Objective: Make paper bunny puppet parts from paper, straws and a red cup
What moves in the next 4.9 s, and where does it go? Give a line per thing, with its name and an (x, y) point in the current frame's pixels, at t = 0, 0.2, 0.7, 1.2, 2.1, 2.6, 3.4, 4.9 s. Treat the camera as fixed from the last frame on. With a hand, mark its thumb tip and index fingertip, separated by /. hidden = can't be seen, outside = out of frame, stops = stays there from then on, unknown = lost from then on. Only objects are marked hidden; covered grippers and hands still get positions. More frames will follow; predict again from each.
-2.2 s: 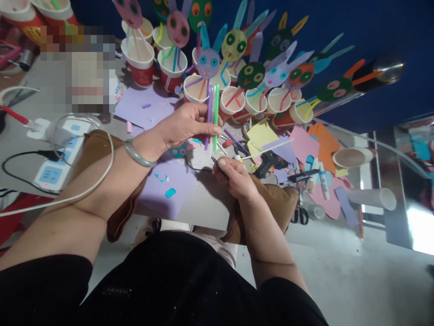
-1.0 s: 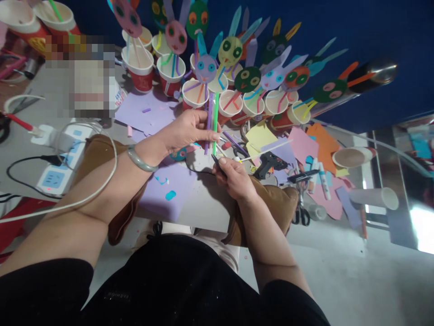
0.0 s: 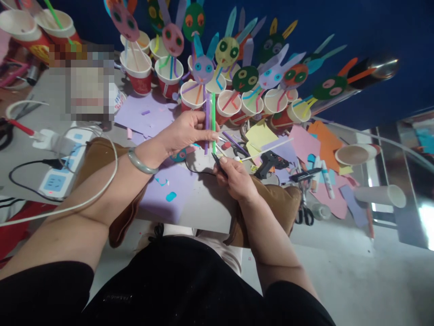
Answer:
bunch of purple and green straws: (211, 125) (210, 124) (209, 122) (211, 125) (208, 119) (217, 136) (217, 168) (220, 169)
left hand: (223, 137)/(217, 131) (222, 136)/(218, 131) (223, 134)/(217, 128) (222, 137)/(218, 131) (218, 135)/(215, 127) (224, 152)/(223, 145) (231, 167)/(219, 165) (231, 160)/(221, 157)
right hand: (220, 153)/(215, 171) (221, 154)/(215, 172) (219, 157)/(216, 173) (221, 155)/(214, 172) (210, 163)/(215, 156) (215, 159)/(213, 155) (229, 153)/(228, 159) (219, 160)/(226, 163)

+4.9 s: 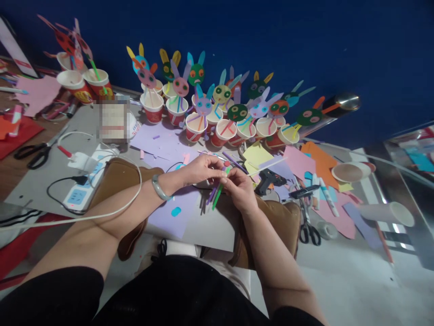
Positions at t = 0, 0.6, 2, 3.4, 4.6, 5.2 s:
bunch of purple and green straws: (220, 186) (218, 188) (236, 171) (232, 173) (224, 181) (236, 193)
left hand: (230, 177)/(222, 174) (229, 173)/(220, 176) (227, 187)/(215, 188) (223, 187)/(214, 186) (218, 190)/(212, 188) (219, 171)/(216, 177)
right hand: (219, 177)/(226, 180) (212, 180)/(224, 184) (234, 165)/(232, 168) (224, 171)/(222, 171) (226, 169)/(224, 173) (238, 163)/(235, 173)

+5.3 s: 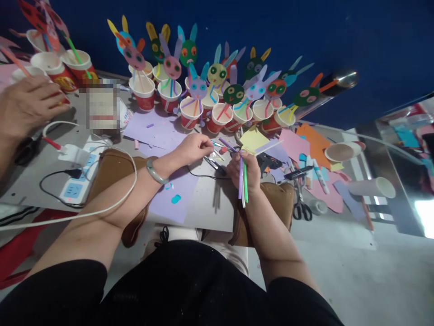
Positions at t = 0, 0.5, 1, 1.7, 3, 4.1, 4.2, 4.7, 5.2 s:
bunch of purple and green straws: (243, 180) (282, 184) (272, 239) (238, 235) (213, 168) (213, 163) (212, 163) (208, 156) (204, 143)
red paper cup: (342, 152) (342, 152) (342, 152) (342, 152) (342, 152) (345, 151) (344, 150) (342, 148) (233, 140)
left hand: (212, 151)/(210, 154) (200, 146)/(206, 142) (192, 141)/(197, 140) (193, 150)/(192, 141) (220, 170)/(214, 165) (222, 167)/(210, 161) (220, 166)/(211, 162) (213, 156)/(210, 154) (210, 144)/(204, 142)
right hand: (239, 148)/(236, 160) (299, 152)/(288, 166) (279, 211)/(274, 221) (252, 216)/(247, 224) (306, 145)/(312, 141) (354, 151)/(356, 148) (350, 153)/(353, 149) (364, 149)/(359, 149) (231, 142)/(234, 142)

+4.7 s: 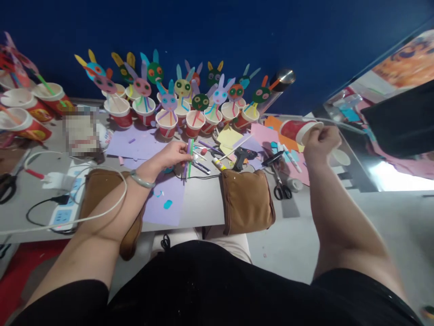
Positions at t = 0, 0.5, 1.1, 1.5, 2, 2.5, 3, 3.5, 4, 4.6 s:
bunch of purple and green straws: (189, 158) (182, 149) (190, 151) (190, 149) (188, 153) (192, 171) (190, 179) stops
red paper cup: (298, 132) (205, 143) (187, 178) (190, 176) (188, 179) (200, 154) (213, 138) (216, 139) (203, 160) (199, 159)
left hand: (194, 158)/(191, 156) (189, 147)/(183, 147) (192, 141)/(188, 147) (192, 146)/(188, 148) (187, 139)/(187, 146) (184, 141)/(183, 141) (191, 163)/(190, 161) (168, 155)/(168, 143) (170, 147)/(171, 142) (168, 145)/(165, 142)
right hand: (314, 130)/(310, 131) (205, 143)/(209, 143) (186, 164)/(191, 168) (185, 166)/(188, 173) (187, 167)/(190, 169) (201, 147)/(203, 149) (213, 138)/(216, 143) (213, 137)/(216, 142) (205, 151)/(208, 154) (200, 148)/(206, 151)

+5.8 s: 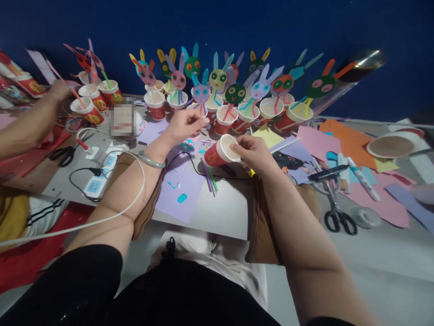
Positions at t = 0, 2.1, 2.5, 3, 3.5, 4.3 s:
dark utility knife: hidden hidden (221, 149) (234, 149) (239, 142) (218, 149)
red paper cup: (222, 152) (196, 112) (205, 121) (213, 129) (221, 127) (206, 119)
left hand: (210, 122)/(203, 125) (180, 93)/(208, 104) (190, 101)/(215, 113) (211, 107)/(223, 126) (221, 113)/(230, 124) (202, 105)/(218, 117)

